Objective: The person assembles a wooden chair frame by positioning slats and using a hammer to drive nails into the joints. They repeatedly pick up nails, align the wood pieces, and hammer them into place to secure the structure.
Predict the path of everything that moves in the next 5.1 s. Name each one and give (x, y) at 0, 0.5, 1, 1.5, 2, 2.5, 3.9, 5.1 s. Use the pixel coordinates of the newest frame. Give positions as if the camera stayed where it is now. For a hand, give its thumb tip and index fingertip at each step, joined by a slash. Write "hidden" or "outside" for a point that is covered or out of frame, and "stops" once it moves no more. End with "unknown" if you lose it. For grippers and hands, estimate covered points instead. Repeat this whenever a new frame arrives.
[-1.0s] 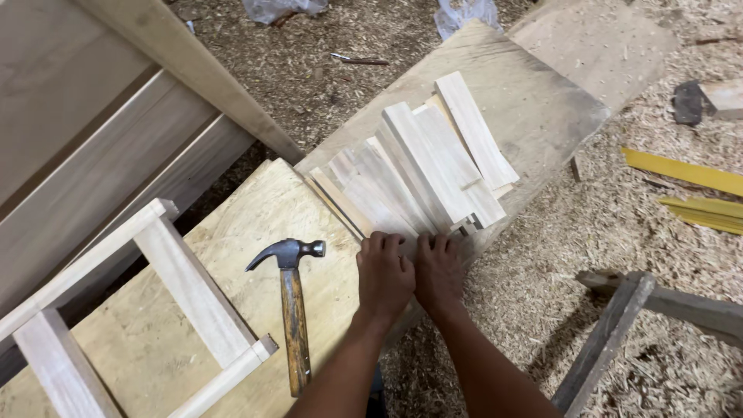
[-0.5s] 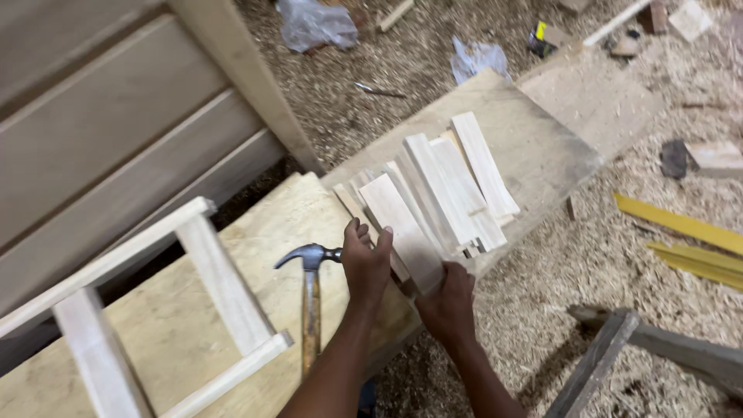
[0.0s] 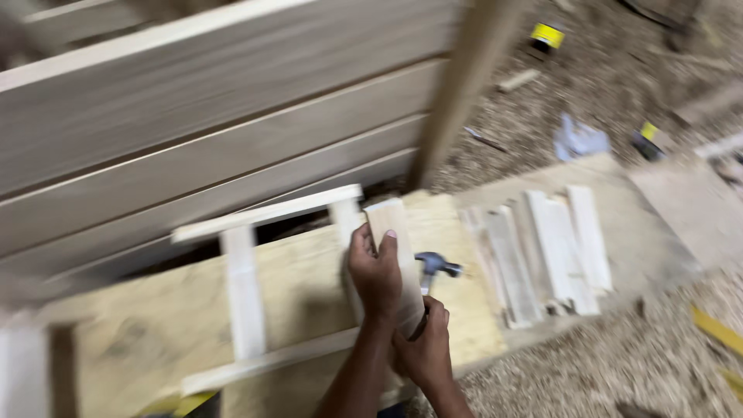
short flat wooden slat: (398, 265) (296, 307) (250, 355) (251, 356) (252, 370) (247, 369) hidden hidden
ladder-shaped wooden chair side frame: (290, 284) (290, 284) (313, 273) (312, 268) (301, 245) (288, 240) (333, 229) (305, 229)
left hand: (390, 233)/(380, 223) (276, 286)/(278, 279) (237, 328)/(254, 315) (238, 334)/(255, 323) (235, 358)/(254, 336) (231, 349)/(242, 337) (251, 338)/(251, 323) (269, 373)/(268, 358)
right hand: (391, 326)/(423, 297) (278, 368)/(309, 330) (328, 363)/(317, 333) (326, 346)/(320, 326) (307, 315)/(318, 311) (303, 327)/(314, 320) (352, 317)/(358, 308) (337, 352)/(326, 330)

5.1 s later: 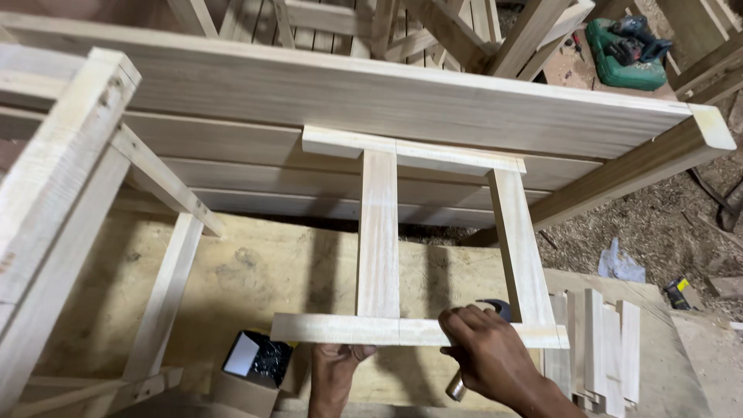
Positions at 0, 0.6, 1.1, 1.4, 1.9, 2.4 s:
ladder-shaped wooden chair side frame: (432, 242) (433, 239) (422, 262) (437, 243) (436, 237) (437, 234)
left hand: (372, 343)/(369, 331) (374, 346)/(369, 328) (372, 340)/(368, 325) (376, 346)/(368, 322) (372, 339)/(364, 317) (372, 338)/(369, 324)

